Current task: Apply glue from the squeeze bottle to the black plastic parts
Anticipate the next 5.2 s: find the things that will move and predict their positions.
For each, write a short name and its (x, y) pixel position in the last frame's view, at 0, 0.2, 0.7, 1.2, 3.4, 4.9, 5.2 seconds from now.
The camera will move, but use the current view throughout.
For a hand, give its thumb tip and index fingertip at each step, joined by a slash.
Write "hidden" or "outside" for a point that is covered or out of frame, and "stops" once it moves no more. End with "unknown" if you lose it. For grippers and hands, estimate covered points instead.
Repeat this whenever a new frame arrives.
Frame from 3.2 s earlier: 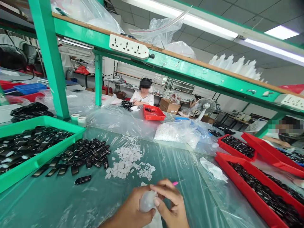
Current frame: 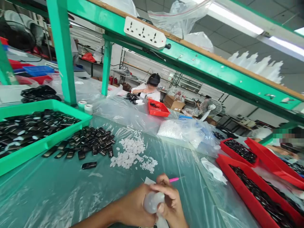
translucent plastic squeeze bottle: (153, 202) (154, 216) (154, 205) (154, 210) (154, 208) (153, 199) (152, 205)
left hand: (160, 221)/(169, 210) outside/(165, 227) (166, 225)/(169, 217) (167, 226)/(165, 222) outside/(159, 217) (171, 217)/(163, 206) (171, 226)/(168, 209)
right hand: (160, 209)/(152, 189) outside/(151, 205) (161, 216)/(150, 197) (161, 224)/(147, 209) (159, 221)/(149, 198) (154, 203)/(151, 186) (154, 208)/(149, 190)

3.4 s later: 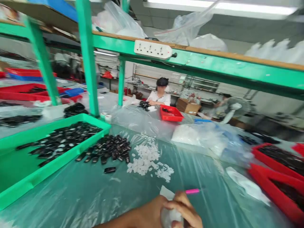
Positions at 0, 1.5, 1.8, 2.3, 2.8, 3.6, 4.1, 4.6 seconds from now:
translucent plastic squeeze bottle: (171, 217) (170, 208) (169, 214) (170, 218) stops
left hand: outside outside/(182, 218) outside/(187, 222) outside (189, 227)/(184, 223) outside/(186, 224) outside/(180, 226) outside/(185, 224)
right hand: outside/(165, 206) (171, 213)/(167, 194) (172, 219)/(165, 198) outside/(166, 207) (174, 227)/(165, 205) (172, 227)/(162, 205) (174, 227)/(162, 206) (171, 227)/(162, 207)

